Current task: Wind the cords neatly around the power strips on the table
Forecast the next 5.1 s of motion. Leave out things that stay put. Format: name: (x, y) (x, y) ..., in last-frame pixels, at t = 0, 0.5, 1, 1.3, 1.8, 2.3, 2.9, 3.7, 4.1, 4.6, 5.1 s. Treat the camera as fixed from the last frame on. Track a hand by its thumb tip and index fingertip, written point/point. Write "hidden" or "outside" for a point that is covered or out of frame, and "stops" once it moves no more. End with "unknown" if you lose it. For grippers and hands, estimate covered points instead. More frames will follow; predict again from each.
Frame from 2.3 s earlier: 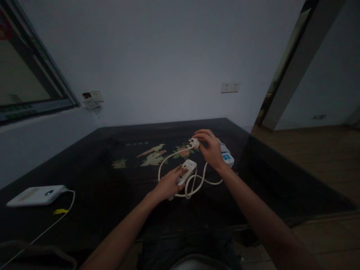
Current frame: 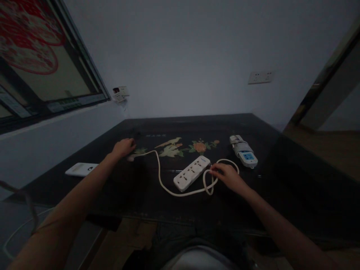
white power strip with cream cord: (192, 173) (192, 172) (191, 173) (192, 173) (191, 173) (191, 172) (192, 173) (193, 173) (193, 174) (194, 168) (186, 164)
left hand: (139, 145)/(137, 146) (161, 182)/(159, 182) (147, 132)/(143, 135) (112, 103)/(107, 112) (104, 127)/(106, 129) (122, 135)/(123, 138) (146, 155)/(141, 157) unknown
right hand: (209, 171)/(210, 174) (209, 171)/(210, 174) (211, 166)/(212, 172) (214, 167)/(216, 173) (214, 165)/(217, 171) (215, 167)/(218, 173) (215, 169)/(216, 174) (218, 170)/(216, 169) (230, 160)/(227, 159) (226, 164)/(224, 161) (227, 164)/(226, 157)

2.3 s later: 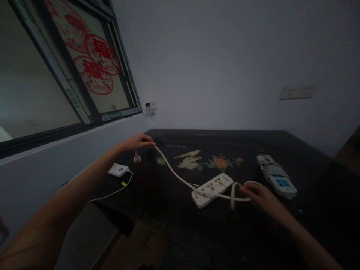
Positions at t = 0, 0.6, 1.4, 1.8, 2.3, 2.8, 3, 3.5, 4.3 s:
white power strip with cream cord: (213, 190) (213, 191) (214, 191) (214, 192) (215, 186) (207, 180) (206, 178) (211, 183) (216, 182)
left hand: (154, 145)/(153, 147) (170, 165)/(165, 166) unknown
right hand: (240, 189)/(244, 197) (240, 191)/(241, 197) (244, 193)/(241, 192) (259, 184)/(255, 181) (254, 188)/(251, 184) (255, 188)/(253, 179) (255, 187)/(255, 178) (256, 186)/(255, 180) (237, 205)/(240, 204)

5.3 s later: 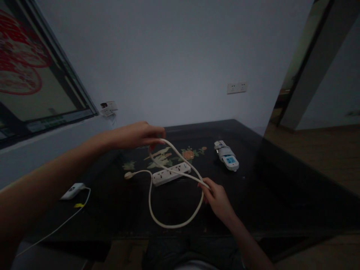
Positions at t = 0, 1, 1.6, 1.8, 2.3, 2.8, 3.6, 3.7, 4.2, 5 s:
white power strip with cream cord: (172, 174) (173, 171) (170, 173) (170, 174) (170, 174) (169, 174) (166, 170) (169, 169) (199, 146) (234, 33)
left hand: (163, 143)/(162, 145) (160, 178)/(178, 183) (173, 150)/(170, 156) (168, 136)/(165, 144) (153, 127)/(150, 134) (142, 113)/(138, 121) (89, 63)/(88, 75) (80, 60)/(80, 74) (30, 21)/(43, 48) (184, 119)/(197, 119)
right hand: (201, 185)/(198, 188) (210, 185)/(207, 187) (211, 179)/(205, 182) (212, 180)/(207, 181) (208, 177)/(203, 180) (205, 194)/(198, 181) (186, 159)/(184, 163) (189, 153)/(187, 158) (193, 96)/(191, 106) outside

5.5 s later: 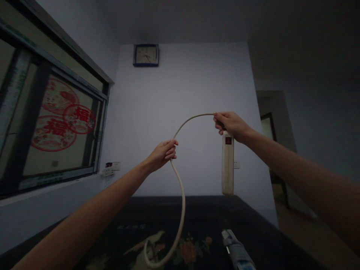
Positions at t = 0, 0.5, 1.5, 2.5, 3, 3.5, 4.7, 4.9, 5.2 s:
white power strip with cream cord: (228, 163) (263, 160) (255, 169) (246, 172) (271, 184) (240, 219) outside outside outside
left hand: (178, 139)/(178, 144) (175, 162)/(173, 166) (152, 95)/(151, 98) (143, 80)/(134, 78) (121, 111)/(114, 119) (145, 117)/(147, 128) (178, 219)/(177, 233) (184, 243)/(183, 257) (190, 269)/(192, 269)
right hand: (211, 113)/(215, 123) (243, 113)/(246, 119) (233, 113)/(234, 120) (240, 129)/(240, 134) (259, 137)/(260, 141) (238, 152)/(240, 163) (222, 226)/(224, 239) (221, 226)/(222, 239) (216, 221)/(216, 234)

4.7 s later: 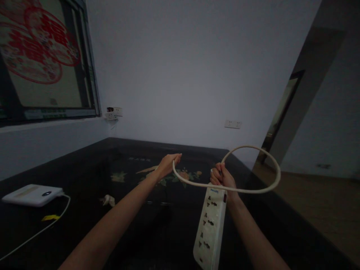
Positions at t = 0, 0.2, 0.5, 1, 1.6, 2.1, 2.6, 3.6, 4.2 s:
white power strip with cream cord: (210, 227) (208, 226) (202, 217) (200, 208) (203, 205) (203, 204) (202, 206) (201, 199) (201, 199)
left hand: (180, 156)/(178, 165) (183, 171)/(182, 179) (185, 185)/(187, 185) (185, 186)/(186, 182) (186, 193)/(183, 204) (191, 203)/(196, 208) (193, 215)/(201, 204) (199, 223)/(196, 184) (201, 220)/(196, 184)
right hand: (221, 163)/(219, 172) (219, 163)/(217, 171) (216, 160)/(213, 168) (219, 160)/(215, 168) (228, 163)/(222, 171) (230, 165)/(223, 171) (230, 165)/(222, 172) (220, 165)/(217, 170) (216, 167)/(215, 173)

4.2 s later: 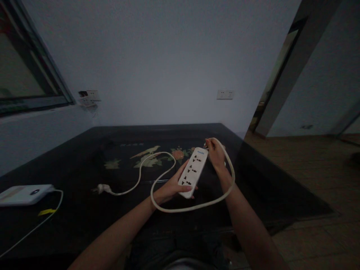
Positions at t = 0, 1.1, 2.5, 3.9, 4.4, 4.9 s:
white power strip with cream cord: (193, 172) (180, 158) (172, 153) (169, 151) (166, 152) (181, 168)
left hand: (193, 191)/(187, 160) (183, 172)/(176, 153) (175, 162)/(167, 148) (171, 160)/(164, 145) (168, 155)/(163, 146) (180, 174)/(184, 163)
right hand: (206, 140)/(205, 146) (203, 141)/(198, 145) (177, 158)/(174, 146) (171, 161)/(167, 148) (172, 164)/(170, 147) (198, 152)/(193, 143)

